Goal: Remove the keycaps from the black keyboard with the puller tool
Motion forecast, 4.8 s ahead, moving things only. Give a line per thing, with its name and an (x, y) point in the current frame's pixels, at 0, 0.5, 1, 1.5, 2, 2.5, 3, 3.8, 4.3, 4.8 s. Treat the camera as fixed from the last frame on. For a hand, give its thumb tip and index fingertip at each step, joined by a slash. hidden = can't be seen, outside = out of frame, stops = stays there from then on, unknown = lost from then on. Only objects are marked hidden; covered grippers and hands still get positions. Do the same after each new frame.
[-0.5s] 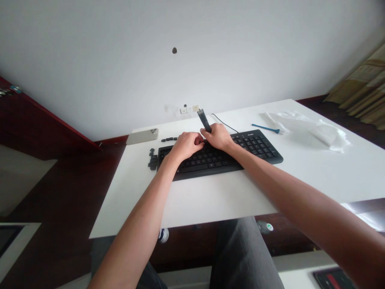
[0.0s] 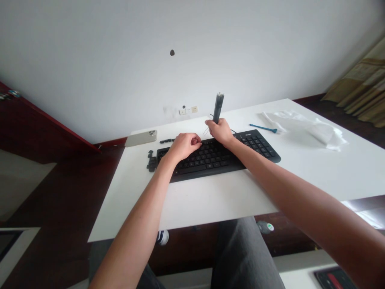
dark gray keycap puller tool: (217, 116) (220, 113) (226, 109) (222, 110) (214, 117) (222, 119) (211, 133) (209, 132) (212, 131) (211, 134)
small black keycap: (199, 142) (188, 131) (197, 135) (198, 134) hidden hidden hidden hidden hidden hidden
left hand: (201, 144)/(200, 144) (189, 133)/(188, 132) (199, 135)/(199, 135) (201, 137)/(199, 136) (205, 143)/(205, 143) (204, 143)/(205, 144) (203, 143)/(204, 144) (204, 143)/(206, 142) (204, 143)/(207, 141) (204, 143)/(204, 144)
right hand: (206, 122)/(211, 131) (209, 119)/(212, 128) (215, 113)/(217, 123) (211, 116)/(213, 125) (205, 118)/(210, 129) (213, 123)/(225, 130) (210, 135)/(213, 139) (204, 136)/(214, 141) (205, 136)/(218, 140) (212, 138)/(213, 141)

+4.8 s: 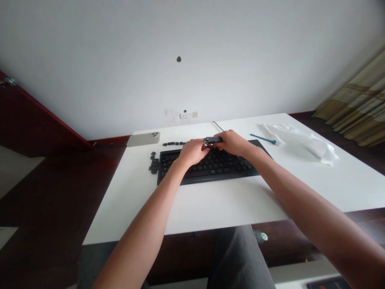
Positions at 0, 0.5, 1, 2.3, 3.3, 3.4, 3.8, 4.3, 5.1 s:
dark gray keycap puller tool: (215, 140) (214, 138) (217, 134) (230, 130) (232, 130) (234, 130) (243, 124) stops
small black keycap: hidden hidden hidden hidden (217, 145) (218, 145) (206, 140) (212, 137) (212, 140)
left hand: (207, 148)/(207, 150) (208, 149)/(211, 147) (214, 148)/(215, 148) (218, 147)/(222, 147) (219, 148)/(220, 147) (218, 147)/(221, 147) (208, 142)/(210, 133) (214, 137)/(215, 137) (209, 140)/(213, 137)
right hand: (216, 144)/(217, 148) (214, 142)/(218, 147) (215, 139)/(221, 145) (220, 133)/(229, 142) (221, 133)/(230, 141) (222, 132)/(232, 141) (231, 124)/(236, 136) stops

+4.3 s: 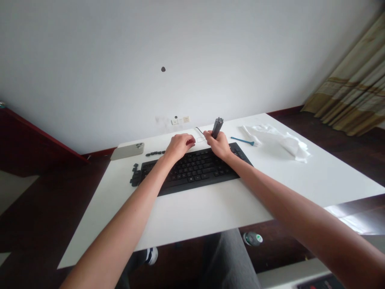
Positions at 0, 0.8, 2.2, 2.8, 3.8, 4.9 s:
dark gray keycap puller tool: (215, 132) (216, 132) (194, 142) stops
left hand: (194, 145)/(195, 145) (190, 148)/(193, 144) (189, 156)/(190, 155) stops
right hand: (205, 132)/(211, 142) (205, 132)/(210, 142) (190, 147)/(196, 154) (191, 148)/(195, 155) (186, 149)/(198, 155) (189, 148)/(200, 153)

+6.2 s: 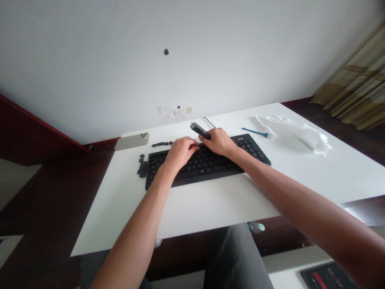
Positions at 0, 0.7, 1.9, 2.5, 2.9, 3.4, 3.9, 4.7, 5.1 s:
dark gray keycap puller tool: (203, 133) (212, 126) (224, 120) (223, 120) (226, 117) (226, 117) (225, 117) (227, 116) (221, 118)
left hand: (198, 149)/(199, 147) (198, 147)/(198, 146) (194, 140)/(196, 139) (202, 138)/(201, 139) (198, 138)/(198, 139) (202, 139)/(204, 141) (201, 137)/(202, 139) (201, 139)/(201, 139) (201, 137)/(200, 135)
right hand: (201, 138)/(209, 144) (203, 129)/(212, 139) (211, 122)/(214, 133) (211, 121)/(215, 132) (214, 119)/(217, 130) (214, 118)/(218, 130) (212, 119)/(217, 131) (213, 118)/(218, 130) (211, 122)/(221, 131)

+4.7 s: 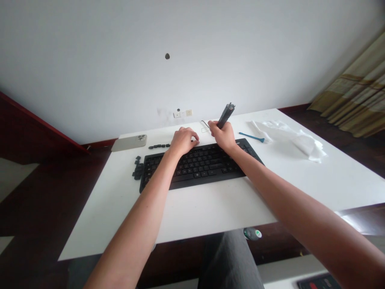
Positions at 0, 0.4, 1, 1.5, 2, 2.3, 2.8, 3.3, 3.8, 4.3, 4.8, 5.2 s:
dark gray keycap puller tool: (223, 120) (217, 122) (210, 132) (211, 134) (213, 139) (210, 142) (212, 136) (210, 131) (208, 129) (219, 122) (235, 116) (234, 116)
small black keycap: hidden hidden hidden hidden hidden hidden hidden hidden hidden (203, 147) (195, 139) (203, 138)
left hand: (198, 141)/(198, 142) (198, 140)/(197, 138) (204, 149)/(203, 149) (204, 149)/(203, 149) (203, 150)/(203, 149) (203, 150)/(201, 148) (203, 149)/(202, 150) (204, 150)/(204, 148) (204, 150)/(205, 149) (202, 150)/(204, 150) (191, 141)/(191, 139) (202, 139)/(202, 138)
right hand: (210, 122)/(214, 133) (208, 125)/(217, 134) (205, 138)/(216, 142) (205, 142)/(217, 145) (210, 145)/(216, 147) (209, 146)/(215, 149) (202, 145)/(217, 149) (208, 143)/(213, 148) (204, 139)/(213, 145) (209, 130)/(214, 139) (218, 121)/(224, 129) (218, 121)/(222, 130)

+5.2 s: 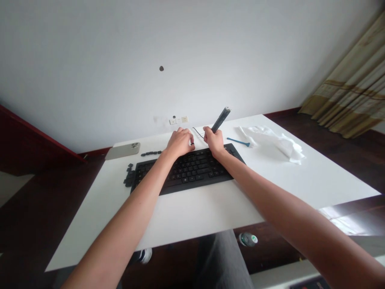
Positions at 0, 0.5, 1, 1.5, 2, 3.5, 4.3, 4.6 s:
left hand: (192, 146)/(192, 145) (186, 140)/(186, 138) (185, 146)/(185, 146) (187, 149)/(185, 149) (193, 144)/(194, 142) (192, 147)/(193, 146) stops

